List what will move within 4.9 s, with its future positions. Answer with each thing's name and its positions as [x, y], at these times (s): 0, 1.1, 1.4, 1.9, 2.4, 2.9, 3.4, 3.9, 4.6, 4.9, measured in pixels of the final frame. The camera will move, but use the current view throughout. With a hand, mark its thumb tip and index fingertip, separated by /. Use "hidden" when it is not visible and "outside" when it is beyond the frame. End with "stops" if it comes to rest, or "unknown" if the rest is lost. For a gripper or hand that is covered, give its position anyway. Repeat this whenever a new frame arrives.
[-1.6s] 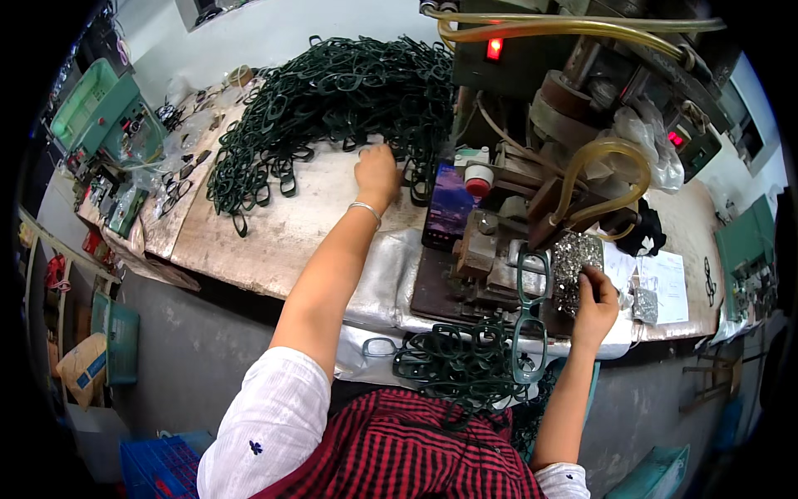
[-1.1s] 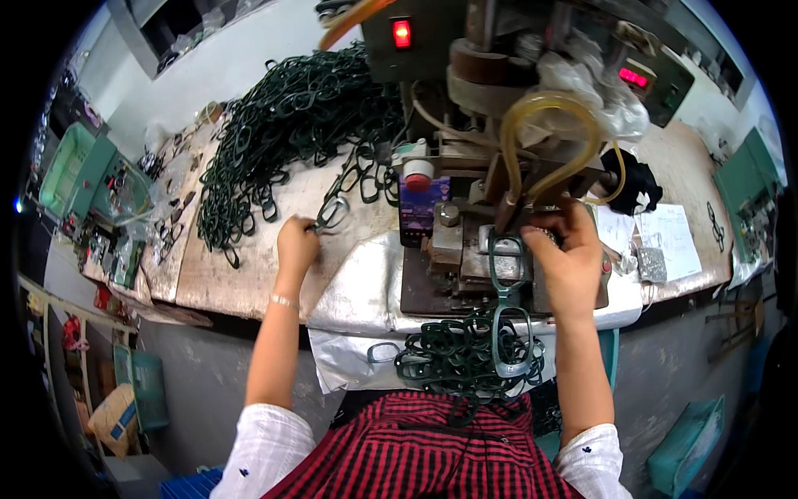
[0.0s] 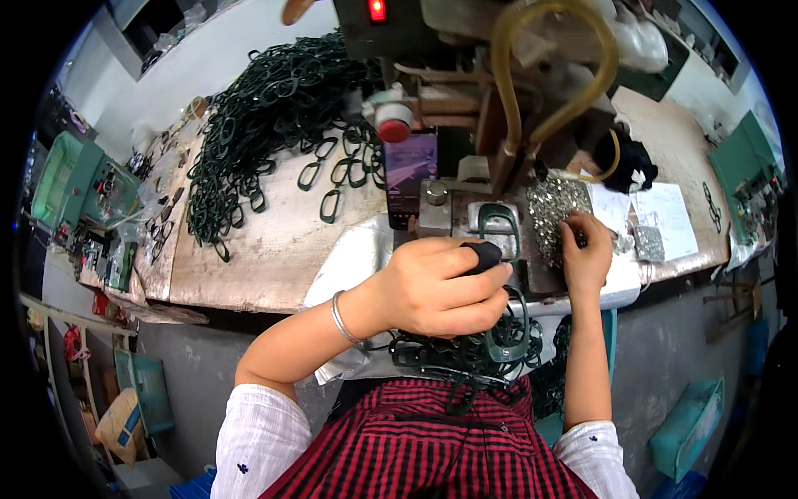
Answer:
dark green eyeglass frame: [334, 188] [332, 178] [332, 194] [377, 117] [496, 287] [493, 275] [506, 274] [506, 274] hidden hidden
dark green eyeglass frame: [317, 162] [317, 162] [317, 162] [317, 162] [317, 162] [317, 162] [317, 162] [308, 178] [476, 274] [502, 276]
left hand: [494, 294]/[495, 293] [329, 182]/[326, 176] [324, 189]/[322, 190] [388, 139]/[362, 118] [486, 302]/[488, 303] [480, 290]/[489, 289] [365, 165]/[325, 128] [310, 194]/[320, 184] [473, 271]/[474, 251] [504, 310]/[500, 293]
right hand: [567, 226]/[572, 222] [569, 243]/[570, 236] [514, 209]/[517, 200] [500, 207]/[524, 178] [570, 236]/[573, 222] [532, 208]/[536, 202] [562, 227]/[565, 222] [527, 210]/[534, 192] [528, 231]/[533, 191] [567, 226]/[571, 224]

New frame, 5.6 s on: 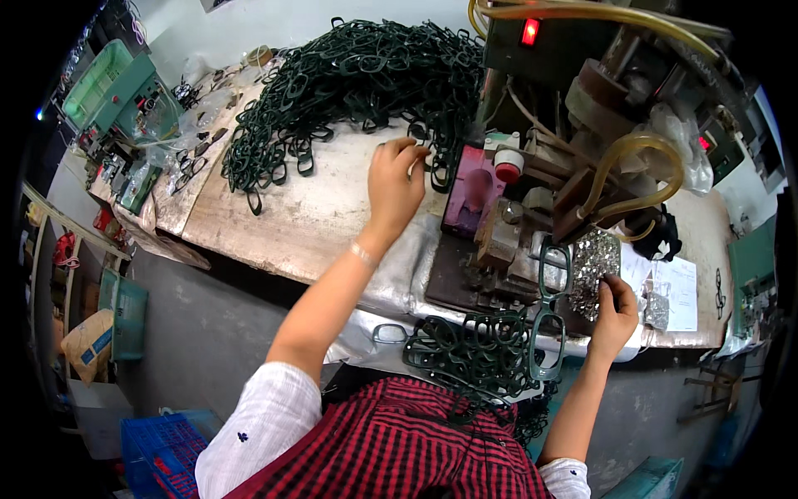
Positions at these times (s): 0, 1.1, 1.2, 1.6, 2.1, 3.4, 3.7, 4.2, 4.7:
dark green eyeglass frame: hidden [358, 182] [358, 181] [467, 292] [559, 305] [556, 307] [556, 307] hidden hidden
dark green eyeglass frame: hidden hidden hidden [376, 187] [376, 187] [376, 183] [491, 105] [548, 310] [550, 304]
left hand: [420, 159]/[425, 146] [373, 185]/[346, 178] [375, 186]/[349, 179] [462, 267]/[455, 299] [561, 279]/[568, 321] [378, 158]/[385, 160] [477, 114]/[488, 104] [546, 290]/[558, 324] [552, 285]/[558, 315]
right hand: [604, 287]/[607, 279] [563, 233]/[583, 204] [567, 246]/[586, 210] [591, 316]/[603, 309] [594, 278]/[597, 273] [573, 245]/[593, 218] [559, 238]/[585, 208] [590, 281]/[597, 275] [599, 264]/[602, 264]

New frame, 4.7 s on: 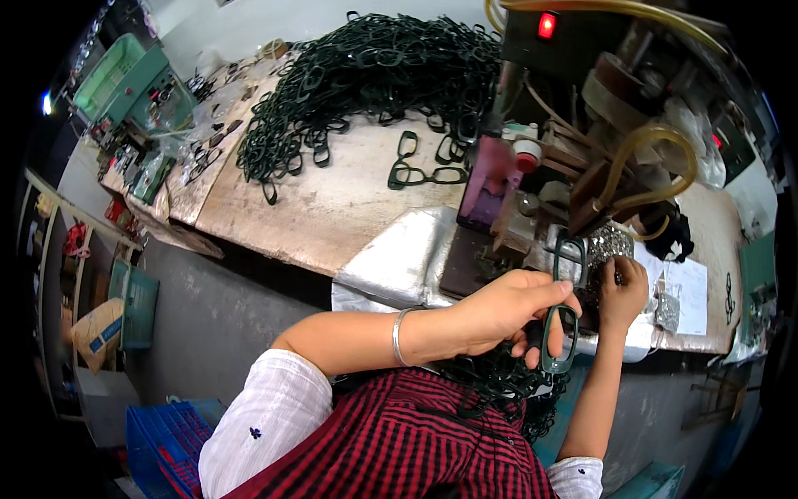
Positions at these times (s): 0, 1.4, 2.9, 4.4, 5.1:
dark green eyeglass frame: [401, 160] [513, 108] [555, 302] hidden hidden
dark green eyeglass frame: [429, 176] hidden [372, 171] [564, 293] [553, 300]
left hand: [568, 280]/[573, 312] [519, 128]/[516, 109] [381, 181]/[378, 173] [547, 316]/[551, 313] [329, 147]/[317, 135]
right hand: [613, 263]/[617, 263] [584, 235]/[603, 207] [617, 298]/[621, 292] [620, 271]/[622, 271] [612, 272]/[615, 266]

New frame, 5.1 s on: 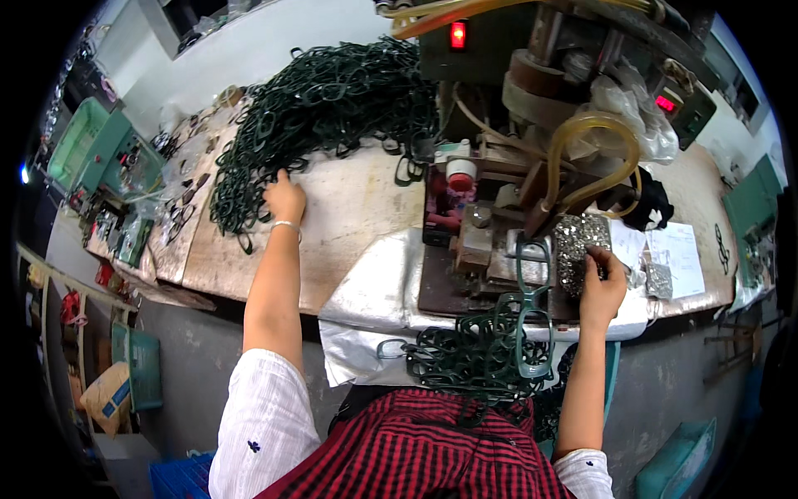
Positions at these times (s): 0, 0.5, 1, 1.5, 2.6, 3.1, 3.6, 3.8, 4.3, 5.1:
dark green eyeglass frame: hidden [311, 183] [379, 220] [475, 141] [496, 258] [542, 298] [535, 299] [535, 299] [535, 299] hidden
left hand: [298, 184]/[285, 174] [307, 206]/[310, 190] [377, 222]/[362, 204] [467, 160]/[462, 143] [485, 260]/[485, 252] [526, 307]/[536, 312] [370, 329]/[362, 330] [375, 331]/[373, 330] [447, 323]/[453, 330] [506, 280]/[513, 252]
right hand: [591, 260]/[594, 253] [551, 237]/[568, 205] [542, 234]/[561, 200] [596, 264]/[597, 260] [553, 252]/[568, 214] [589, 256]/[595, 252] [597, 256]/[602, 251] [598, 267]/[603, 261] [554, 238]/[568, 215] [623, 262]/[614, 247]

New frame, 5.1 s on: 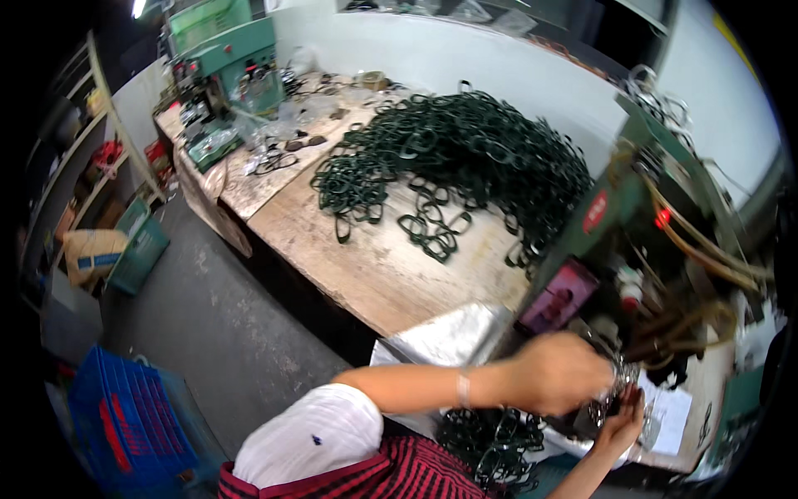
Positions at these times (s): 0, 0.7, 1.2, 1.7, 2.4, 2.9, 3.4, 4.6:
large pile of green eyeglass frames: [461, 156] [461, 171] [490, 199] [458, 226] [465, 180] [466, 177] [474, 193] [501, 226]
left hand: [586, 386]/[603, 369] [381, 98]/[378, 103] [439, 131]/[430, 140] [407, 120]/[400, 123] [411, 129]/[402, 141] [410, 134]/[406, 128] [405, 178]/[399, 175] [572, 426]/[582, 427]
right hand: [638, 400]/[637, 386] [620, 434]/[635, 426] [624, 437]/[641, 429] [355, 353]/[345, 316] [409, 305]/[412, 283] [410, 305]/[411, 283] [434, 296]/[430, 270] [616, 402]/[620, 402]

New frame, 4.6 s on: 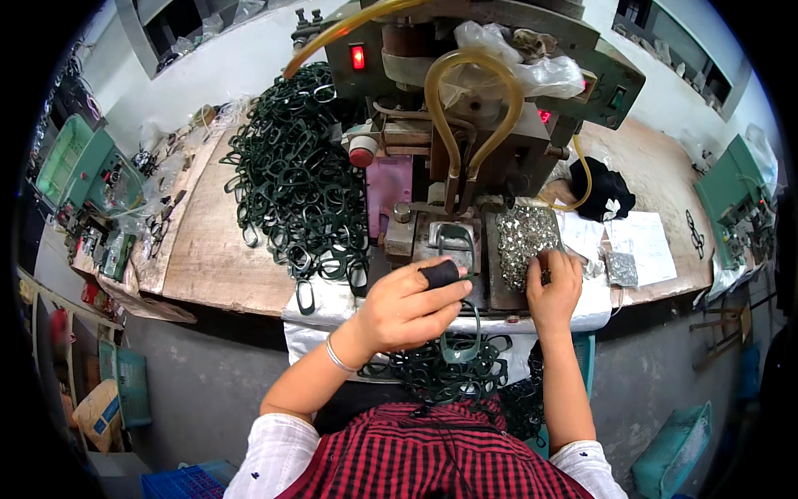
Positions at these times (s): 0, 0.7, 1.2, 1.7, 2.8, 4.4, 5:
dark green eyeglass frame: hidden hidden hidden [293, 200] [457, 284] [456, 289] hidden
dark green eyeglass frame: hidden hidden hidden hidden hidden [347, 151] [456, 284]
left hand: [448, 312]/[455, 309] [437, 313]/[451, 299] [293, 285]/[307, 277] [286, 195]/[289, 192] [451, 265]/[475, 292] [340, 170]/[315, 122] [440, 292]/[441, 296]
right hand: [538, 262]/[542, 260] [522, 246]/[523, 238] [533, 252]/[533, 244] [483, 235]/[494, 218] [541, 248]/[546, 244] [458, 225]/[480, 194] [534, 252]/[539, 249]

